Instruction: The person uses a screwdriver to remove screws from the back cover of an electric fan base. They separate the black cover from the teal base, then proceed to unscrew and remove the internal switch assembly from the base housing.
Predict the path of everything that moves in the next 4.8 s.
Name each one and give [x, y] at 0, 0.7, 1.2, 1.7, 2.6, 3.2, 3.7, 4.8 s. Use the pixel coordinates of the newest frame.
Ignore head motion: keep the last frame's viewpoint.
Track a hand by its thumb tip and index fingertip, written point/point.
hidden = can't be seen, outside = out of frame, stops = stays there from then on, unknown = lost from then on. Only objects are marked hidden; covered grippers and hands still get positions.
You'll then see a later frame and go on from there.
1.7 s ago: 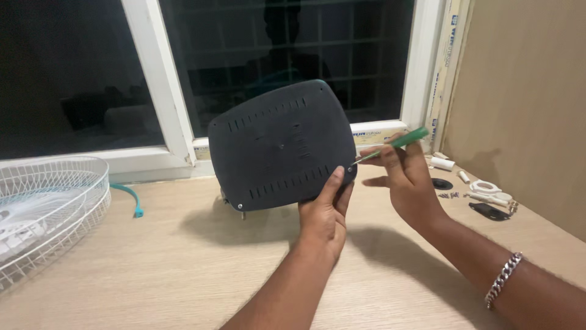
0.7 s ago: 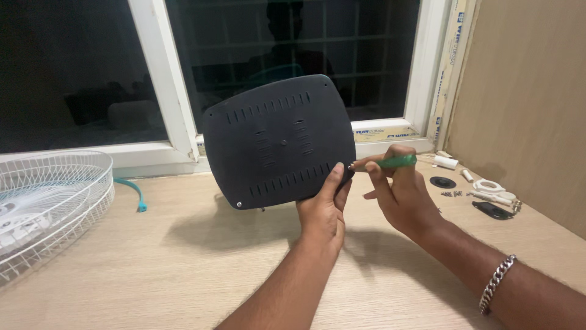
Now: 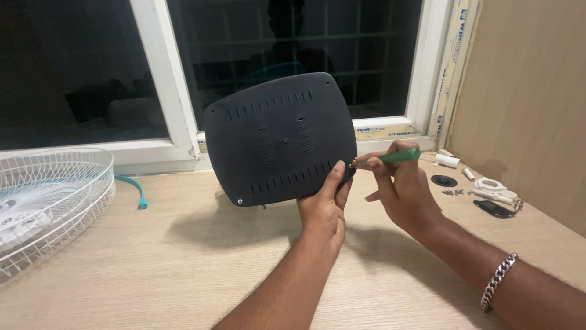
green-handled screwdriver: [388, 158] [374, 161] [364, 167] [369, 156] [365, 196] [364, 185] [353, 176] [357, 180]
small silver screw: [351, 166] [350, 167] [345, 168] [341, 168] [342, 174] stops
left hand: [343, 167]/[325, 160] [341, 167]/[327, 161] [334, 167]/[319, 161] [332, 168]/[316, 163] [334, 174]/[322, 169] [332, 175]/[330, 174] [331, 175]/[314, 169] [332, 177]/[311, 169]
right hand: [371, 159]/[384, 158] [360, 169]/[378, 149] [360, 176]/[357, 157] [365, 161]/[363, 135] [369, 187]/[354, 202] [363, 179]/[347, 191] [359, 179]/[362, 188] [348, 179]/[359, 180]

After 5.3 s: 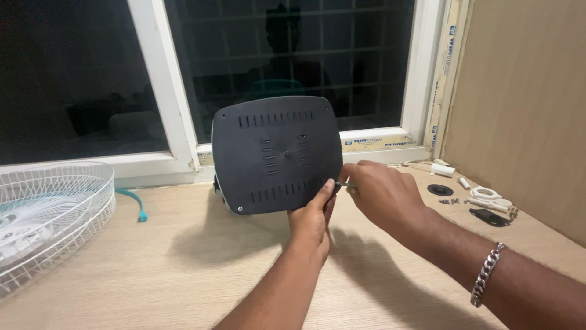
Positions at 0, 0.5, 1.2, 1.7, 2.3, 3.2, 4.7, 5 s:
green-handled screwdriver: [351, 185] [359, 175] [360, 181] [368, 184] [370, 182] [369, 181] [362, 186] [369, 181]
small silver screw: [240, 209] [235, 204] [236, 196] [237, 196] [237, 199] [237, 201] [240, 198] [241, 198]
left hand: [332, 186]/[313, 181] [330, 181]/[321, 175] [333, 180]/[320, 173] [332, 182]/[320, 175] [331, 182]/[320, 175] [332, 180]/[323, 174] [333, 180]/[327, 176] [335, 182]/[329, 176]
right hand: [351, 187]/[346, 180] [340, 183]/[353, 181] [346, 187]/[344, 178] stops

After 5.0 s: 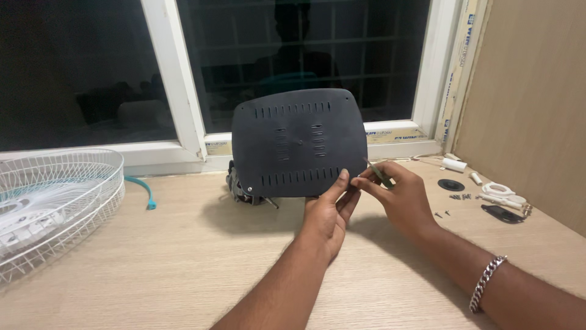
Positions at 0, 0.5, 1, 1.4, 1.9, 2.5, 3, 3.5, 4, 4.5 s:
teal fan base with black cover: [299, 143] [298, 142] [299, 143] [299, 143] [305, 146] [306, 144] [311, 143] [330, 132] [326, 150] [308, 128]
green-handled screwdriver: [380, 175] [382, 175] [381, 177] [377, 172] [427, 166] [445, 196] [444, 162] [393, 174] [404, 145] [341, 140]
small silver screw: [250, 189] [249, 189] [250, 188] [249, 189] [253, 187] [254, 184] [258, 179] [275, 152] [302, 212] [312, 190]
left hand: [346, 175]/[339, 169] [345, 174]/[336, 168] [345, 176]/[332, 169] [346, 176]/[333, 169] [353, 179]/[335, 175] [352, 178]/[333, 174] [319, 166]/[334, 179] [341, 168]/[338, 169] [292, 165]/[283, 168] [290, 166]/[282, 159]
right hand: [357, 183]/[363, 179] [358, 183]/[365, 177] [357, 183]/[362, 177] [362, 177]/[364, 166] [414, 179]/[415, 175] [441, 210]/[440, 205] [428, 166]/[436, 180] [374, 156]/[368, 170] [380, 144]/[392, 159] [335, 153]/[333, 126]

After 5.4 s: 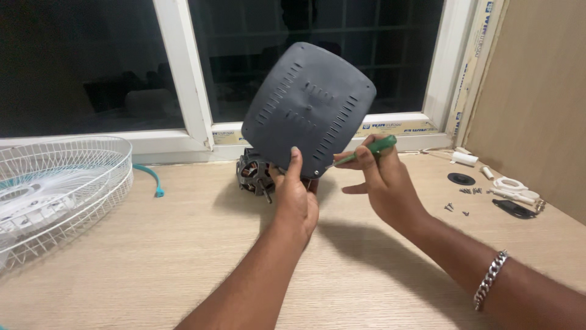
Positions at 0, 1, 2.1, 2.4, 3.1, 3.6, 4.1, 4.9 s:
green-handled screwdriver: [364, 151] [353, 158] [355, 150] [355, 151] [354, 151] [355, 151] [357, 151] [345, 159]
left hand: [294, 150]/[277, 150] [312, 154]/[282, 153] stops
right hand: [362, 146]/[358, 150] [340, 168]/[347, 151] [353, 151]/[355, 132] [350, 154]/[354, 135] [351, 153]/[355, 132] [352, 151]/[356, 132] [355, 151]/[358, 132] [341, 170]/[336, 145]

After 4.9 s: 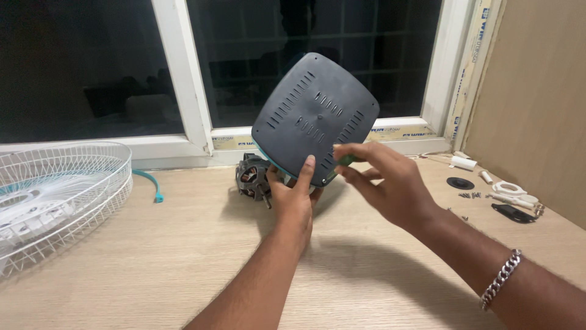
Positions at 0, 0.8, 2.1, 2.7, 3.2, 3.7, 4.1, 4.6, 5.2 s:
teal fan base with black cover: [315, 119] [317, 120] [338, 137] [358, 158] stops
green-handled screwdriver: [344, 162] [348, 165] [375, 165] [358, 173] [350, 180] [337, 185] [337, 186] [341, 196] [346, 196]
small silver screw: [324, 181] [324, 181] [330, 197] [328, 212] [326, 212] [325, 214] [328, 214] hidden hidden
left hand: [313, 160]/[279, 159] [314, 159]/[278, 159] [330, 174]/[302, 158] [327, 191]/[315, 176] [327, 219]/[305, 170] [324, 218]/[306, 172] [324, 212]/[313, 176] [325, 208]/[310, 170] [324, 178]/[318, 183]
right hand: [340, 174]/[335, 148] [342, 176]/[338, 149] [385, 147]/[384, 143] [358, 150]/[358, 154] [366, 157]/[361, 165] [344, 161]/[343, 176] [345, 151]/[338, 170] [347, 149]/[340, 167] [331, 215]/[335, 207]

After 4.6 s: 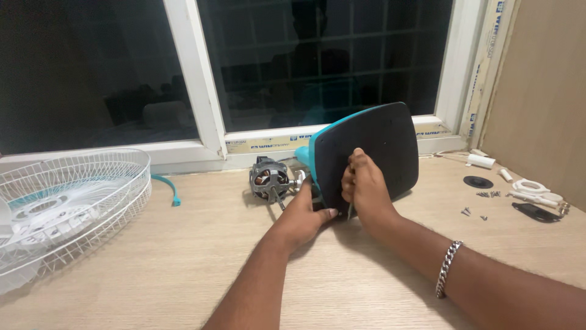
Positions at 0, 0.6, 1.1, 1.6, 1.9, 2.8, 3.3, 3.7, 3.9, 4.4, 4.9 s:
green-handled screwdriver: [353, 197] [357, 197] [355, 204] [358, 198] [358, 201] [359, 205] [356, 208] [356, 209] [346, 226] [392, 228] [478, 199]
small silver screw: hidden hidden hidden [338, 212] [339, 213] [340, 210] [340, 214] hidden hidden hidden [437, 229]
left hand: [337, 209]/[321, 172] [335, 179]/[329, 185] [333, 177]/[328, 182] [336, 179]/[329, 180] [336, 179]/[330, 182] [335, 180]/[329, 181] [336, 181]/[329, 182] [336, 181]/[329, 183] [339, 181]/[331, 184] [336, 181]/[328, 183] [333, 179]/[323, 180]
right hand: [357, 151]/[351, 168] [342, 216]/[346, 207] [342, 216]/[339, 209] [339, 215]/[343, 208] [342, 221]/[348, 215] [337, 219]/[347, 217] [340, 219]/[350, 220] [332, 223]/[345, 221] [316, 257]/[315, 237] [376, 242]/[363, 235] [451, 202]/[451, 202]

